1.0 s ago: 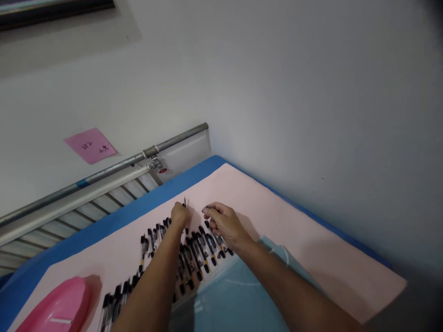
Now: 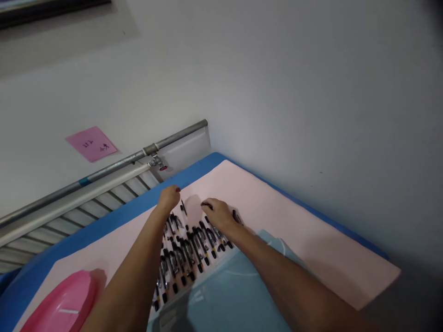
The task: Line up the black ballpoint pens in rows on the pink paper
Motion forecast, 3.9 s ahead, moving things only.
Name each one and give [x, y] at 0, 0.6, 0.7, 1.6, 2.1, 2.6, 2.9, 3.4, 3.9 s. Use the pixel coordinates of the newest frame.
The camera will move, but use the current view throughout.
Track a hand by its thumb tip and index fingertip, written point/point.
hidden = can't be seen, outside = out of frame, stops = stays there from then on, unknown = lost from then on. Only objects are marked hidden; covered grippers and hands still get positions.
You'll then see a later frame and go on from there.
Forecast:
left hand: [182, 192]/[180, 191] [187, 196]/[185, 195] [187, 197]/[185, 197] [178, 201]/[179, 201] [176, 203]/[180, 203] [173, 203]/[177, 202] [162, 203]/[165, 201] [158, 269]/[160, 264] [166, 283]/[174, 289]
right hand: [203, 205]/[199, 207] [195, 206]/[193, 208] [195, 210]/[192, 212] [192, 208]/[183, 200] [190, 208]/[188, 207] [188, 209]/[185, 211] [189, 205]/[186, 206] [190, 197]/[185, 197] [182, 189]/[173, 191]

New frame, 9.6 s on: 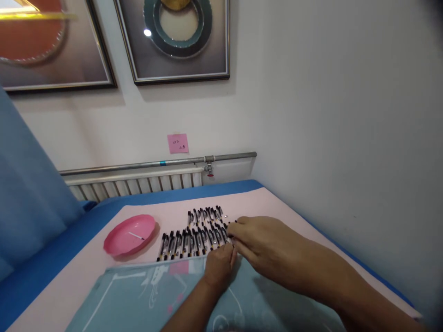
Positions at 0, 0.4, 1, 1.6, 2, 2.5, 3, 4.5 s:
left hand: [234, 250]/[231, 253] [233, 251]/[232, 252] [229, 254]/[232, 253] [228, 256]/[233, 253] [228, 257]/[231, 255] [232, 246]/[231, 253] [242, 226]/[241, 234] [174, 203]/[175, 210]

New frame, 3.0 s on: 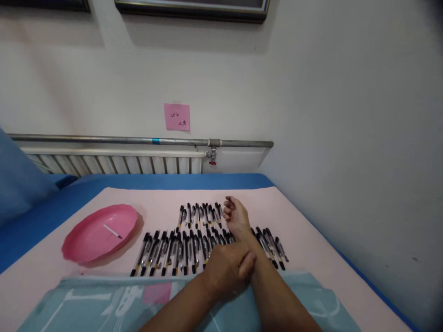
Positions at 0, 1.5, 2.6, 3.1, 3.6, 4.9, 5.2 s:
left hand: [252, 255]/[247, 264] [161, 200]/[162, 208] [168, 208]/[167, 207] [182, 215]/[169, 199] [178, 211]/[163, 190] [175, 210]/[173, 209] [180, 216]/[178, 213]
right hand: [231, 197]/[228, 199] [266, 204]/[269, 211] [243, 211]/[245, 203] [236, 216]/[245, 200] [245, 211]/[258, 190] [239, 218]/[240, 201] [235, 219]/[235, 205]

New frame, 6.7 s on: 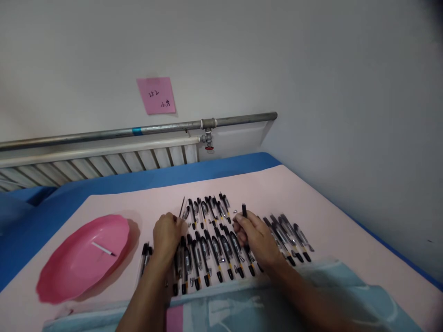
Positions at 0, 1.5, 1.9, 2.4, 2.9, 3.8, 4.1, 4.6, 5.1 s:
black ballpoint pen: [245, 218] [221, 235] [221, 236] [219, 234] [224, 233] [222, 234] [221, 235] [220, 238] [220, 239]
thin pen refill: [181, 209] [196, 207] [198, 210] hidden hidden hidden hidden hidden hidden
left hand: [180, 217]/[179, 222] [211, 222]/[209, 217] [215, 226]/[214, 222] [205, 216]/[207, 220] [186, 222]/[186, 224] [209, 227]/[208, 224] [209, 231]/[209, 228] [209, 233]/[211, 231] [211, 232]/[211, 232]
right hand: [237, 214]/[236, 222] [219, 241]/[214, 242] [220, 241]/[216, 242] [219, 241]/[221, 250] [221, 236]/[228, 246] [222, 238]/[222, 243] [222, 241]/[222, 244] [222, 243]/[223, 244] [221, 244]/[221, 248]

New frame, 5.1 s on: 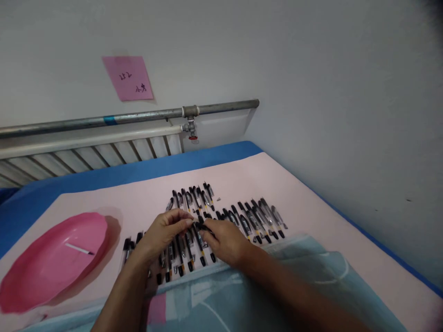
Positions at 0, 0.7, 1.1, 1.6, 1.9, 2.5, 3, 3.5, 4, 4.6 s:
left hand: [192, 221]/[193, 220] [196, 217]/[193, 225] [194, 212]/[193, 219] [197, 213]/[195, 217] [197, 213]/[198, 216] [197, 212]/[199, 212] [200, 213]/[200, 211] [199, 212]/[199, 214] [198, 212]/[197, 216] unknown
right hand: [203, 231]/[203, 235] [201, 234]/[205, 243] [198, 231]/[198, 238] [200, 230]/[200, 238] [198, 229]/[198, 235] [200, 228]/[203, 238] [201, 226]/[204, 235] [200, 226]/[202, 235] [200, 226]/[203, 236] [201, 226]/[205, 236]

